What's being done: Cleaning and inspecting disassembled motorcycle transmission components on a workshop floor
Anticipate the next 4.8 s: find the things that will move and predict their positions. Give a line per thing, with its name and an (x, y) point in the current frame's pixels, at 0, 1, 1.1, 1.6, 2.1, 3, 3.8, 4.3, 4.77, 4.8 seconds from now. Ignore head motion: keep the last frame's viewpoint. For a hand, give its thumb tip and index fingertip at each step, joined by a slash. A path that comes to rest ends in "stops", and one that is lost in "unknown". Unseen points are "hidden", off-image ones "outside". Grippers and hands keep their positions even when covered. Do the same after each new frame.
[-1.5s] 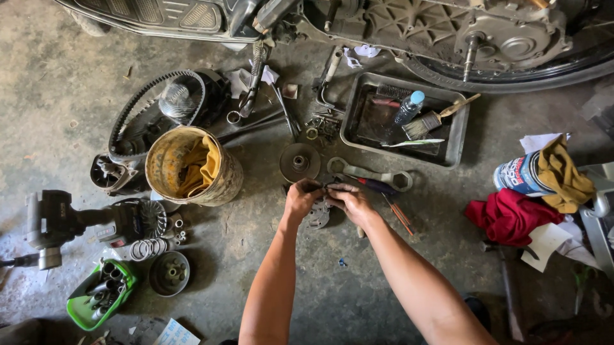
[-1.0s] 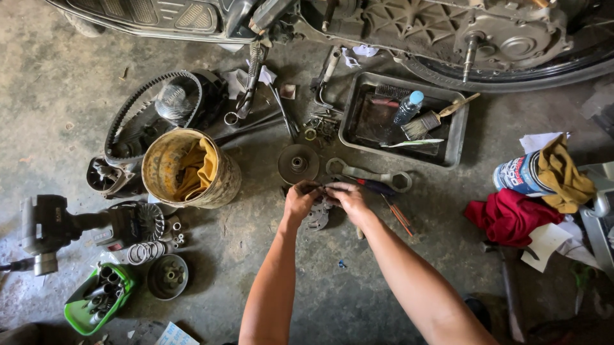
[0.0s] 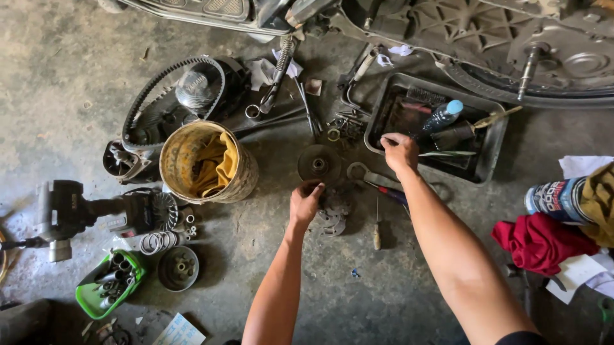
round metal clutch plate: (331, 218) (331, 208) (331, 208) (331, 205) (331, 205) (329, 207) (331, 209) (327, 206) (333, 203) (333, 204)
left hand: (323, 185)/(320, 182) (321, 197)/(319, 192) (324, 201)/(321, 193) (338, 221)/(323, 197) (338, 222)/(324, 196) (339, 223)/(323, 197) (327, 222)/(318, 211) (331, 225)/(318, 203) (336, 223)/(323, 196) (336, 223)/(323, 196)
right hand: (383, 141)/(382, 137) (353, 191)/(346, 176) (351, 196)/(343, 180) (350, 201)/(343, 184) (350, 193)/(344, 186) (348, 195)/(346, 186) (351, 191)/(353, 181) (339, 215)/(348, 210) (351, 212)/(350, 201) (350, 212)/(350, 200)

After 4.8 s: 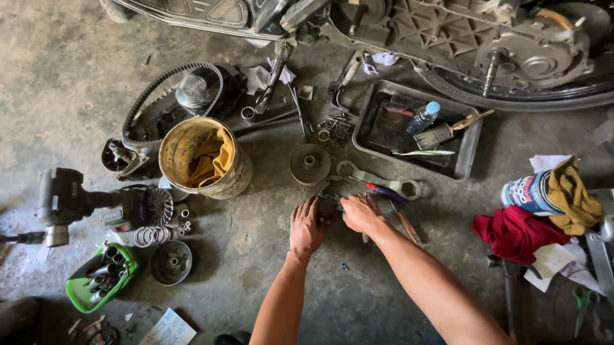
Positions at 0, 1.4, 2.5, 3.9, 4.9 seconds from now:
right hand: (344, 215)/(344, 204) (347, 213)/(351, 206) (345, 213)/(352, 211) (350, 216)/(348, 204) (358, 211)/(353, 202)

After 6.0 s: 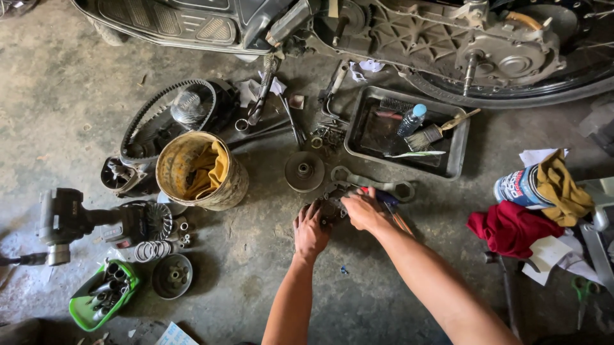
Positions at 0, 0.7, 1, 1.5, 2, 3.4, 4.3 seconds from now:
left hand: (334, 227)/(325, 207) (334, 227)/(324, 208) (333, 227)/(324, 209) (332, 227)/(323, 209) (328, 229)/(318, 203) (319, 230)/(314, 219) (320, 231)/(315, 219)
right hand: (355, 216)/(348, 206) (347, 223)/(351, 215) (350, 219)/(351, 213) (349, 217)/(348, 214) (343, 207)/(342, 194) (333, 226)/(327, 196) (334, 225)/(326, 195)

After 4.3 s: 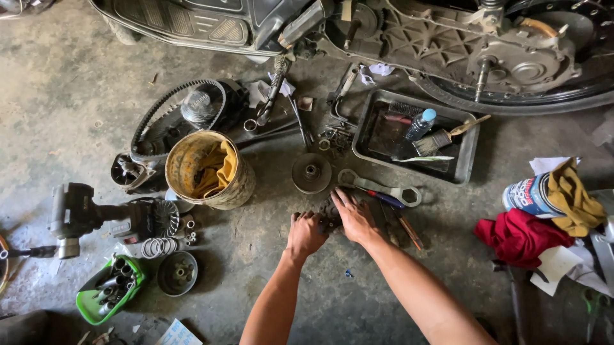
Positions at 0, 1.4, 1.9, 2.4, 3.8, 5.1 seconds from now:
left hand: (327, 232)/(322, 220) (330, 230)/(321, 219) (322, 229)/(320, 216) (321, 230)/(322, 207) (316, 226)/(316, 204) (319, 224)/(315, 195)
right hand: (342, 226)/(334, 196) (339, 226)/(334, 193) (336, 227)/(333, 194) (330, 230)/(330, 194) (326, 226)/(326, 193) (331, 199)/(328, 188)

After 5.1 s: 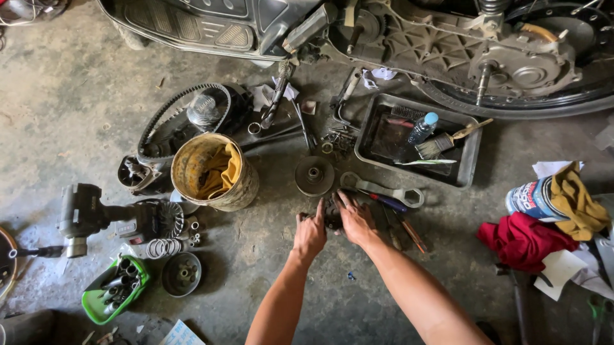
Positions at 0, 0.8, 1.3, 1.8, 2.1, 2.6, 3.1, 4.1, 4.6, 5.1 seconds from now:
round metal clutch plate: (332, 215) (327, 213) (337, 212) (336, 211) (337, 212) (331, 213) (329, 213) (319, 207) (310, 195) (311, 192)
left hand: (322, 229)/(319, 200) (316, 201)/(307, 196) (324, 201)/(324, 200) (325, 217)/(329, 208) (323, 215)/(321, 209) (309, 209)/(310, 205) (308, 209)/(308, 207) (299, 192)/(314, 193) (284, 176)/(305, 171) (293, 169)/(301, 164)
right hand: (334, 203)/(331, 192) (326, 228)/(328, 202) (358, 209)/(364, 196) (373, 208)/(370, 201) (366, 203)/(365, 196) (345, 205)/(341, 189) (346, 203)/(343, 191) (343, 214)/(342, 201) (329, 211)/(334, 207) (324, 210)/(335, 205)

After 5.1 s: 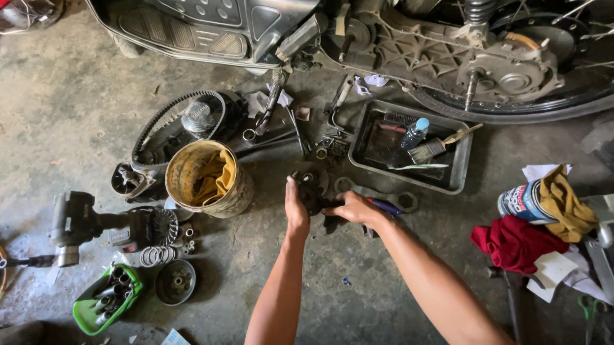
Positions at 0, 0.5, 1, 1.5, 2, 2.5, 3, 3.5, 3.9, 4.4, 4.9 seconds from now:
dark curved clutch shoe: (332, 203) (333, 203) (333, 211) (333, 210) (332, 210) (333, 206) (335, 207) (357, 191) (366, 195) (350, 204) (353, 205)
left hand: (290, 173)/(298, 169) (284, 174)/(296, 171) (290, 172)/(302, 175) (304, 172)/(306, 173) (299, 170)/(305, 170) (300, 169)/(308, 171) (300, 168)/(308, 172) (266, 184)/(292, 183) (271, 182)/(303, 178) (278, 181)/(312, 177) (281, 173)/(309, 167)
right hand: (321, 214)/(331, 209) (318, 216)/(326, 206) (324, 215)/(328, 209) (327, 214)/(328, 217) (323, 215)/(327, 214) (324, 216)/(327, 209) (327, 220)/(330, 212) (349, 201)/(355, 193) (365, 204)/(369, 196) (354, 210)/(353, 201) (339, 167)/(337, 168)

